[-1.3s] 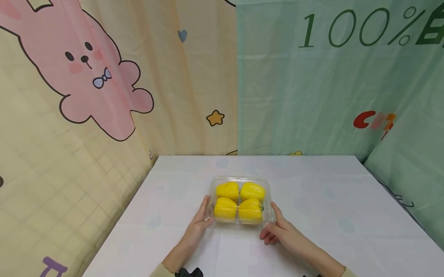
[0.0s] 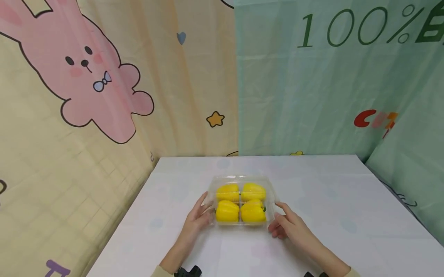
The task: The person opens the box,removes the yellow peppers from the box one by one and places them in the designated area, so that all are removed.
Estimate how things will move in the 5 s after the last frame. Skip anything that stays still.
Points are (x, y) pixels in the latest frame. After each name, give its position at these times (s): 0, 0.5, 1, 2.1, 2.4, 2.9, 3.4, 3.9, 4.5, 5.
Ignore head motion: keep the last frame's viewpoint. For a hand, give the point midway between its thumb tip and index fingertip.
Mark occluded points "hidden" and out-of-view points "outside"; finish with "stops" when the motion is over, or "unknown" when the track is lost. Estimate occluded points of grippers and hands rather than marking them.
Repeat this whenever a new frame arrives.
left hand: (207, 204) (205, 205) (207, 205) (208, 187) (212, 183) (221, 179) (215, 182) (212, 185) stops
right hand: (273, 208) (275, 206) (275, 205) (269, 189) (264, 185) (252, 184) (249, 189) (249, 190) (249, 193) (246, 194)

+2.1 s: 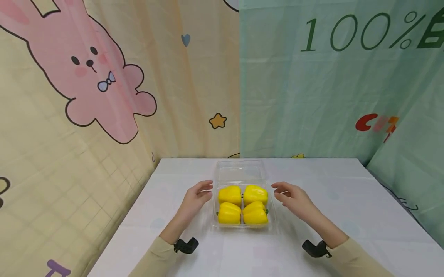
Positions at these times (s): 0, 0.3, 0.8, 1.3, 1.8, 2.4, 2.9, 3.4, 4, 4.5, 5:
left hand: (211, 188) (215, 184) (223, 180) (217, 184) (214, 186) (216, 188) (216, 188) (215, 188) (216, 189) stops
right hand: (271, 191) (267, 188) (255, 186) (251, 191) (251, 192) (251, 195) (249, 196) (249, 197) (251, 195) (254, 186) (255, 185)

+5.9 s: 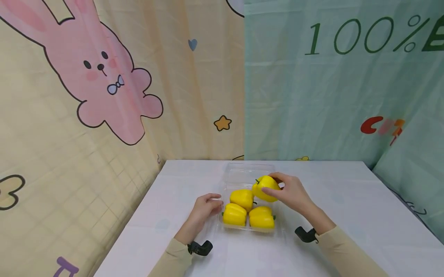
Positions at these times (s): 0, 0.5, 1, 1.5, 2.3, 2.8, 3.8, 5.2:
yellow bell pepper: (266, 189) (275, 189) (286, 189) (297, 190) (301, 195) stops
right hand: (263, 184) (274, 184) (287, 183) (299, 183) (304, 190) (302, 188) (303, 189) (305, 183)

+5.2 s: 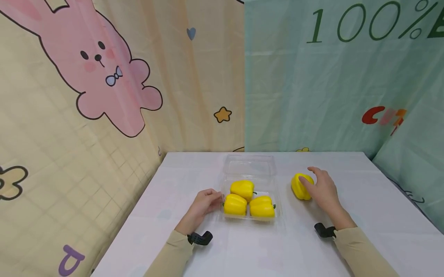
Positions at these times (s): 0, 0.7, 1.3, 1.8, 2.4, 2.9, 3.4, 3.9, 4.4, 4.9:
right hand: (305, 174) (297, 171) (275, 182) (262, 197) (261, 204) stops

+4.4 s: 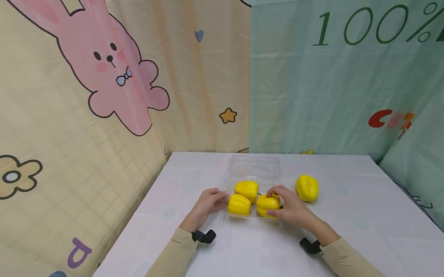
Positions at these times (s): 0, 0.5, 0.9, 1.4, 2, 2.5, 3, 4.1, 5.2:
yellow bell pepper: (268, 205) (268, 205) (267, 203) (269, 199) (271, 197) (272, 195) (279, 193) (299, 188) (321, 182)
right hand: (265, 206) (265, 206) (265, 204) (265, 200) (267, 197) (267, 194) (275, 190) (297, 184) (322, 174)

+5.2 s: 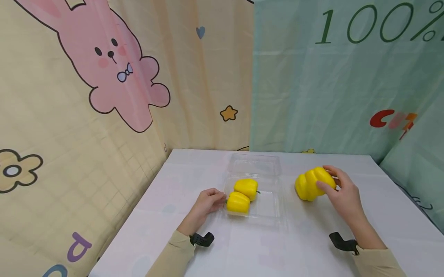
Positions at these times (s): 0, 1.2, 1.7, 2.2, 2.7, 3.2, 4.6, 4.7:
yellow bell pepper: (320, 182) (335, 182) (335, 185) (333, 189) (331, 192) (330, 191) (322, 189) (322, 189)
right hand: (322, 173) (339, 175) (341, 178) (339, 183) (335, 186) (332, 187) (325, 183) (324, 183)

